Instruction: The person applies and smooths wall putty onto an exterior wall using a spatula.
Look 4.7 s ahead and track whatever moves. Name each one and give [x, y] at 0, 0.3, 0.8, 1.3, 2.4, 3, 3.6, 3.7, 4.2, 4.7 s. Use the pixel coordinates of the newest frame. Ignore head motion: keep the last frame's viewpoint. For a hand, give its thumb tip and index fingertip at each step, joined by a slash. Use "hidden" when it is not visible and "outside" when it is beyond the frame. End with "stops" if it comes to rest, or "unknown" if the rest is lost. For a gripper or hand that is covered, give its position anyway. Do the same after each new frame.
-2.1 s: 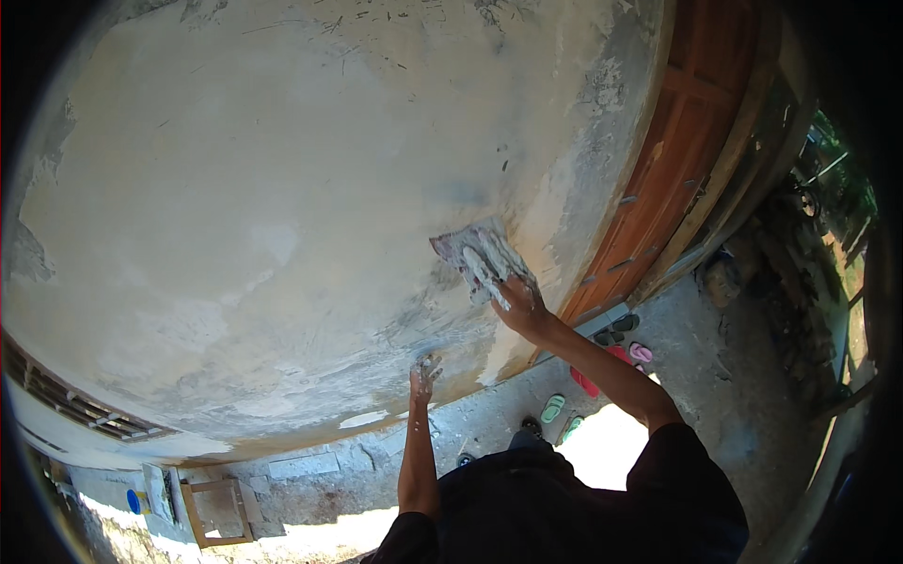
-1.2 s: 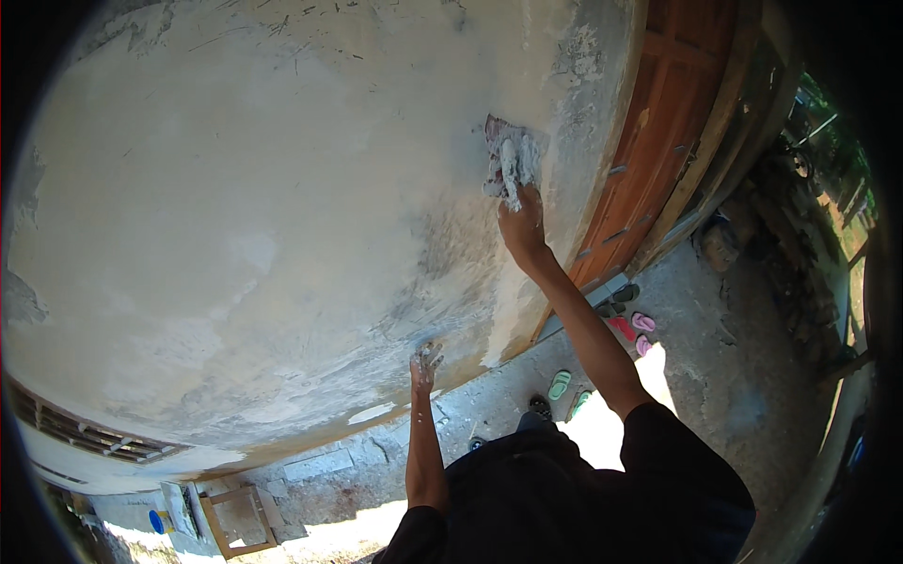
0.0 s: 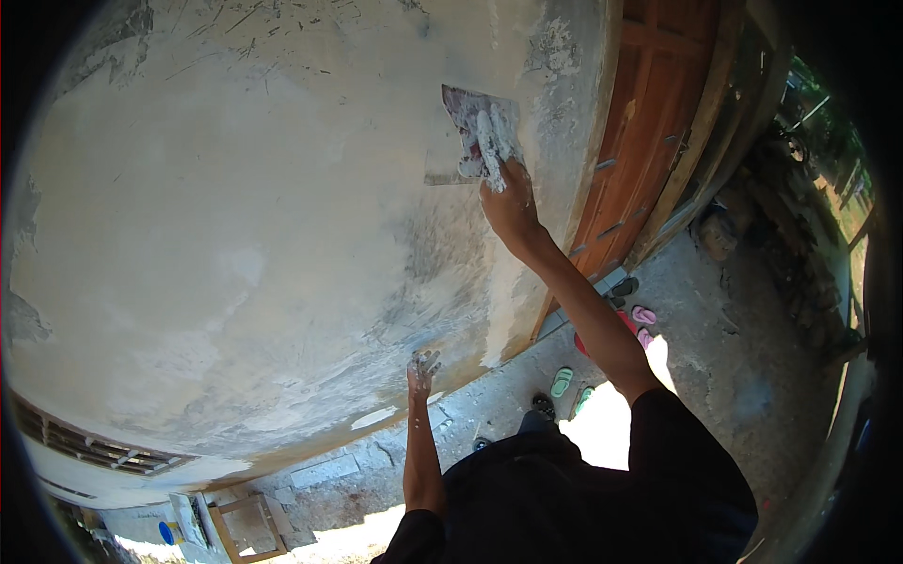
flat putty-covered spatula: [481, 127] [447, 247] [449, 266] [454, 147] [466, 287] [486, 246] [513, 122] [497, 200] [467, 195] [470, 230]
right hand: [482, 194]/[488, 169] [469, 274]/[458, 242] [471, 291]/[460, 265] [457, 205]/[463, 180] [485, 314]/[475, 291] [507, 277]/[492, 252] [515, 183]/[519, 155] [504, 243]/[497, 213] [479, 251]/[462, 217] [478, 286]/[466, 251]

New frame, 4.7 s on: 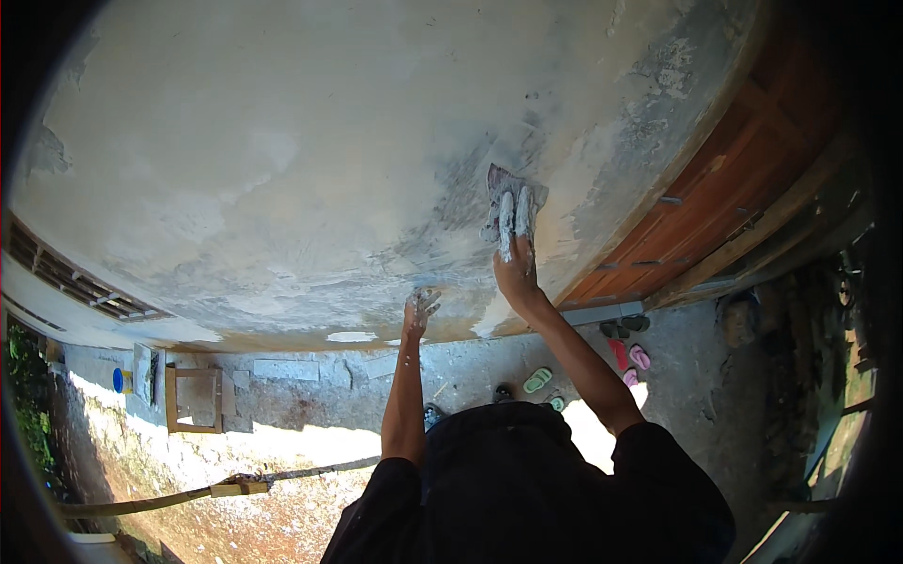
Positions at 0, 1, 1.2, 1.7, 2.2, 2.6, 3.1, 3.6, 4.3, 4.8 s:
flat putty-covered spatula: [514, 199] [504, 299] [489, 288] [470, 306] [349, 369] [281, 409] [227, 423] [157, 397] [158, 375] [141, 364]
left hand: [417, 290]/[427, 286] [397, 301]/[403, 296] [405, 312]/[415, 305] [397, 325]/[408, 312] [335, 393]/[343, 376] [255, 412]/[259, 399] [212, 421]/[202, 413] [161, 404]/[160, 401] [132, 402]/[132, 399] [138, 398]/[139, 396]
right hand: [499, 256]/[501, 217] [502, 318]/[509, 301] [505, 302]/[501, 296] [469, 321]/[460, 304] [389, 378]/[363, 375] [320, 417]/[307, 412] [244, 414]/[235, 413] [165, 392]/[157, 392] [161, 377]/[162, 367] [140, 364]/[142, 356]

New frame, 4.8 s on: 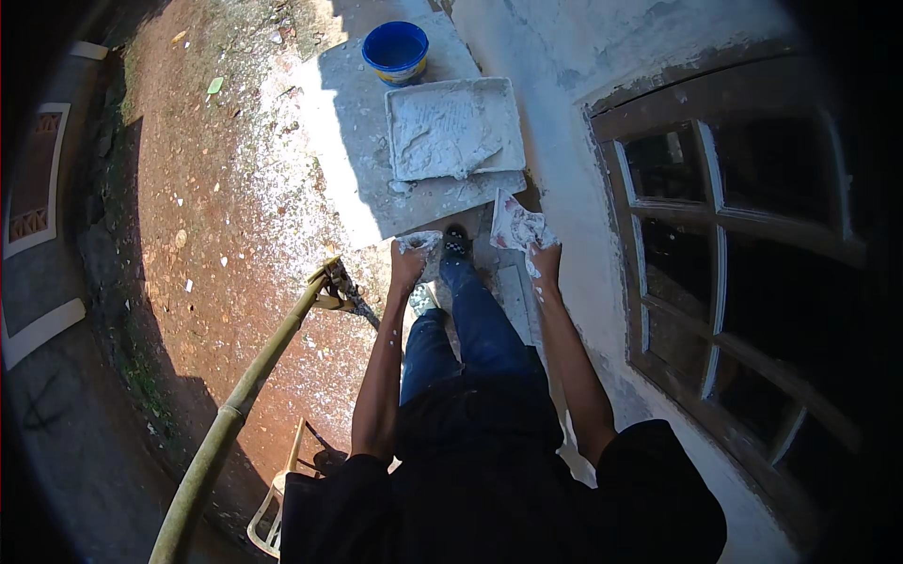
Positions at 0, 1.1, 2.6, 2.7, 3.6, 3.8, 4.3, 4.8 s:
flat putty-covered spatula: [515, 226] [462, 145] [442, 147] [444, 147] [454, 142] [455, 136] [492, 176] [558, 349]
left hand: [431, 242]/[433, 236] [404, 186]/[394, 171] [406, 172]/[396, 161] [407, 170]/[397, 159] [415, 173]/[411, 159] [414, 152]/[414, 147] [441, 132]/[471, 135] [574, 296]/[583, 329]
right hand: [524, 244]/[537, 231] [474, 143]/[483, 138] [454, 147]/[455, 142] [457, 147]/[457, 142] [467, 138]/[463, 134] [466, 135]/[462, 129] [514, 176]/[508, 168] [548, 377]/[558, 360]

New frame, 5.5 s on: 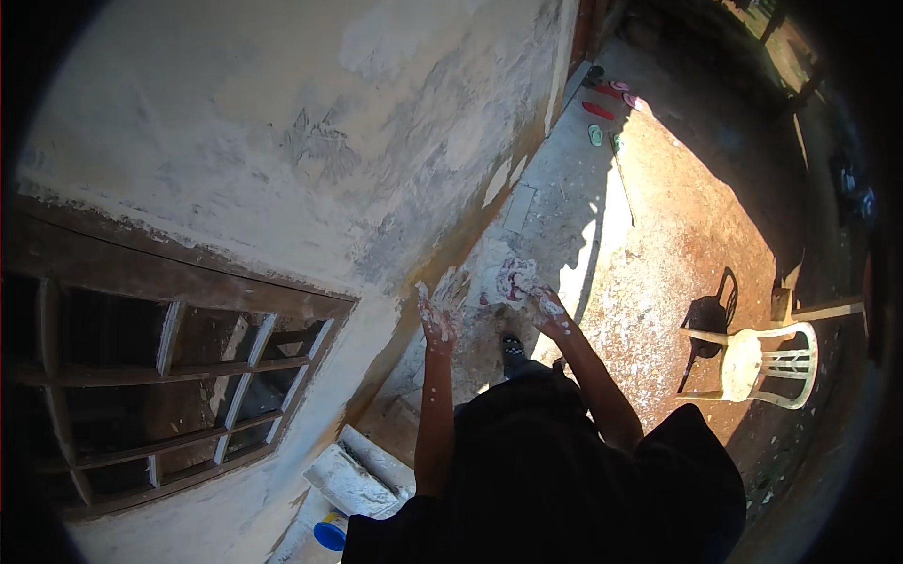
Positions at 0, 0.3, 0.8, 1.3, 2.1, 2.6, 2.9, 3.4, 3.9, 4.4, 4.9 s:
flat putty-covered spatula: [504, 278] [536, 234] [546, 188] [580, 115] outside outside outside outside outside [545, 5] outside
left hand: [419, 287]/[454, 271] [441, 243]/[472, 234] [472, 166]/[501, 170] [508, 108]/[528, 115] [555, 52]/[563, 62] [562, 42]/[569, 50] [563, 44]/[569, 50] [575, 39]/[575, 42] [577, 44]/[575, 47] [578, 41]/[576, 43] [584, 37]/[579, 40]
right hand: [527, 281]/[516, 274] [557, 241]/[547, 233] [565, 199]/[557, 193] [598, 128]/[593, 124] [587, 12]/[587, 8] outside outside outside [563, 0]/outside [560, 23]/[550, 9] outside

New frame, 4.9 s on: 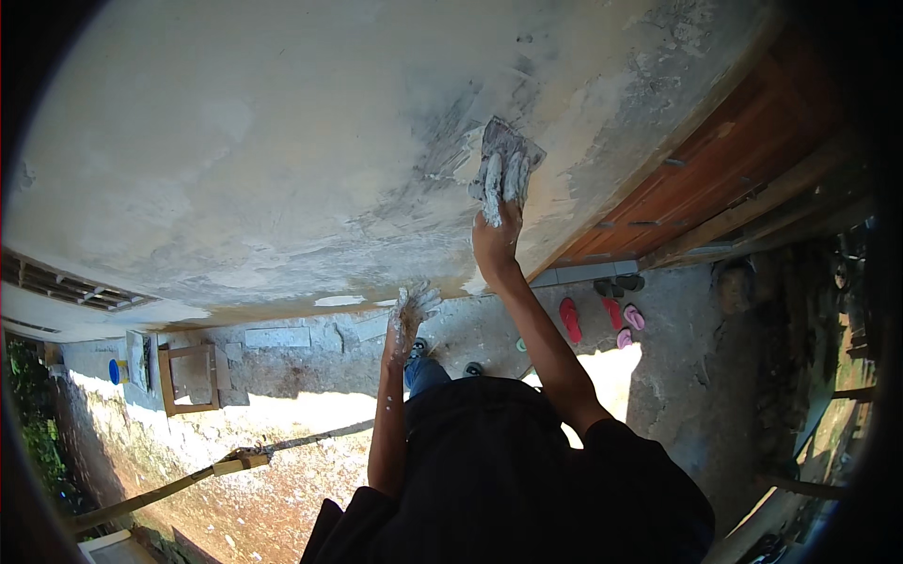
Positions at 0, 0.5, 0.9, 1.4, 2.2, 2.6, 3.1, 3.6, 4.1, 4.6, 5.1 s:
flat putty-covered spatula: [508, 155] [449, 211] [530, 153] [476, 187] [482, 139] [574, 92] [523, 105] [531, 146] [507, 108] [514, 176] [498, 132]
left hand: [402, 295]/[427, 285] [396, 299]/[420, 289] [385, 294]/[400, 279] [363, 261]/[366, 258] [325, 254]/[341, 253] [324, 253]/[344, 252] [328, 247]/[349, 246] [327, 246]/[344, 240] [324, 247]/[342, 243] [329, 246]/[349, 246] [331, 247]/[349, 242]
right hand: [483, 213]/[491, 185] [443, 258]/[441, 237] [507, 209]/[522, 179] [469, 235]/[468, 211] [460, 184]/[471, 162] [520, 137]/[543, 126] [479, 160]/[495, 140] [512, 197]/[526, 179] [456, 163]/[484, 146] [505, 223]/[521, 204] [467, 186]/[491, 168]

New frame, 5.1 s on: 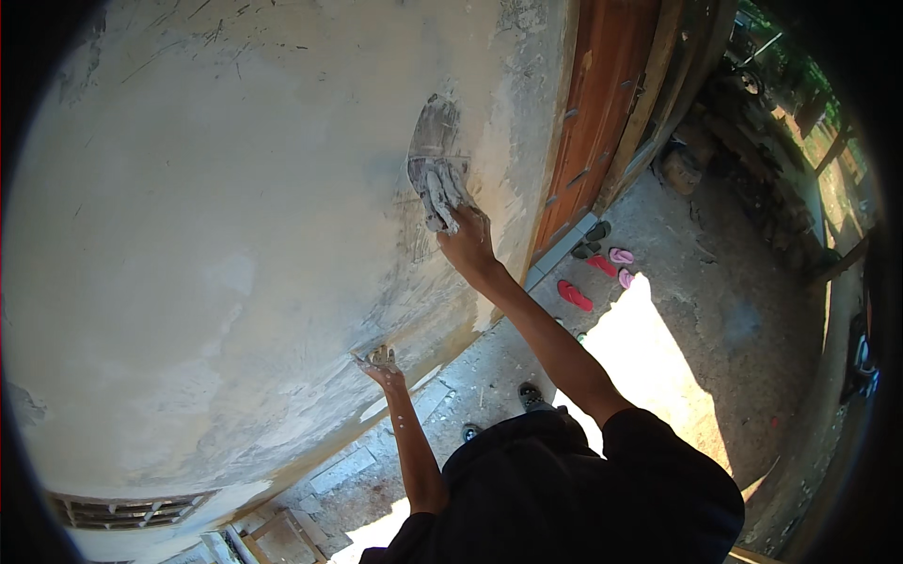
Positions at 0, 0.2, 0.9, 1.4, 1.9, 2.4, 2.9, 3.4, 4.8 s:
flat putty-covered spatula: [437, 180] [433, 223] [451, 145] [429, 223] [489, 128] [449, 206] [429, 183] [442, 164] [435, 251]
right hand: [441, 235]/[449, 211] [448, 265]/[450, 243] [426, 204]/[439, 182] [431, 269]/[436, 251] [487, 178]/[502, 160] [461, 247]/[466, 225] [423, 242]/[429, 217] [421, 225]/[436, 202] [412, 281]/[421, 262]

